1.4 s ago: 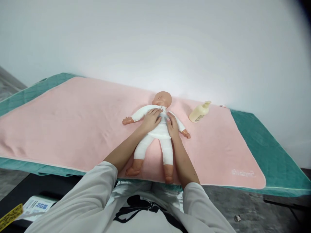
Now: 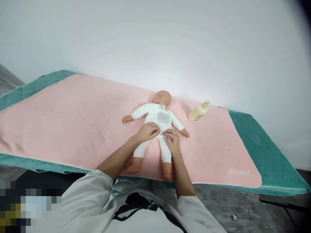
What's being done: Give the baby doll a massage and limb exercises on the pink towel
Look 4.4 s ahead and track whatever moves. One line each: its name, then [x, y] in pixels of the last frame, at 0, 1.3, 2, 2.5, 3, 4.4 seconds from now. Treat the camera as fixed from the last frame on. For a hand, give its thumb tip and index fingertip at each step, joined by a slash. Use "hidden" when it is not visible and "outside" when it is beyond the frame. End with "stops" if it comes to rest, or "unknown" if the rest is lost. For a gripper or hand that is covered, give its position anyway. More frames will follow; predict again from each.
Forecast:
left hand: [160, 131]/[159, 134] [159, 131]/[161, 132] [159, 128]/[162, 128] [159, 128]/[161, 128] [158, 126]/[161, 124] [158, 122]/[162, 120]
right hand: [166, 133]/[161, 135] [166, 133]/[162, 131] [166, 133]/[162, 128] [165, 132]/[161, 128] [164, 132]/[162, 125] [166, 123]/[162, 120]

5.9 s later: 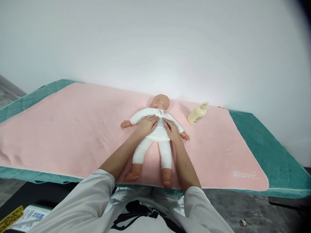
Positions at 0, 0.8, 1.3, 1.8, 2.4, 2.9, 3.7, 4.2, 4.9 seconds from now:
left hand: [157, 122]/[160, 119] [159, 121]/[160, 116] [158, 122]/[160, 116] [154, 122]/[157, 119] [152, 137]/[155, 138] [155, 137]/[156, 139] [154, 136]/[158, 134] [155, 137]/[159, 135] [157, 138]/[160, 130]
right hand: [164, 124]/[162, 119] [163, 123]/[161, 116] [164, 123]/[162, 116] [169, 124]/[166, 119] [166, 139]/[161, 139] [165, 138]/[161, 138] [166, 137]/[161, 134] [165, 135]/[161, 134] [164, 135]/[161, 131]

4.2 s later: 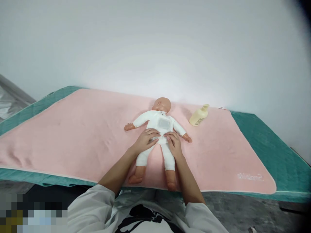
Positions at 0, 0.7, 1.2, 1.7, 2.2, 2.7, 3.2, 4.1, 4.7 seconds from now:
left hand: [158, 139]/[161, 137] [160, 140]/[162, 132] [162, 132]/[164, 130] [161, 132]/[165, 130] [161, 132]/[165, 129] [162, 133]/[164, 125] [163, 133]/[165, 125] [163, 122]/[166, 121] [161, 122]/[165, 119]
right hand: [167, 137]/[163, 136] [167, 137]/[163, 133] [169, 129]/[165, 129] [169, 128]/[164, 128] [170, 129]/[165, 127] [167, 129]/[163, 125] [167, 128]/[164, 124] [167, 121]/[163, 121] [165, 124]/[163, 119]

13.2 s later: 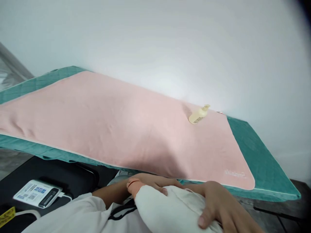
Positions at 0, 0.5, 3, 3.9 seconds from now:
baby doll with white cloth body: [173, 211] [165, 214] [162, 208] [162, 209]
right hand: [217, 164]/[210, 156] [221, 174]/[213, 161] [220, 171]/[209, 165] [218, 170]/[211, 166]

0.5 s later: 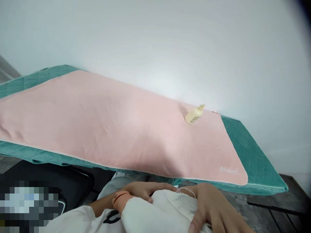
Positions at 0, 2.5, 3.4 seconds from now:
baby doll with white cloth body: [164, 213] [161, 208] [160, 208]
left hand: [148, 215]/[178, 192] [155, 202]/[174, 189] [154, 205]/[172, 189]

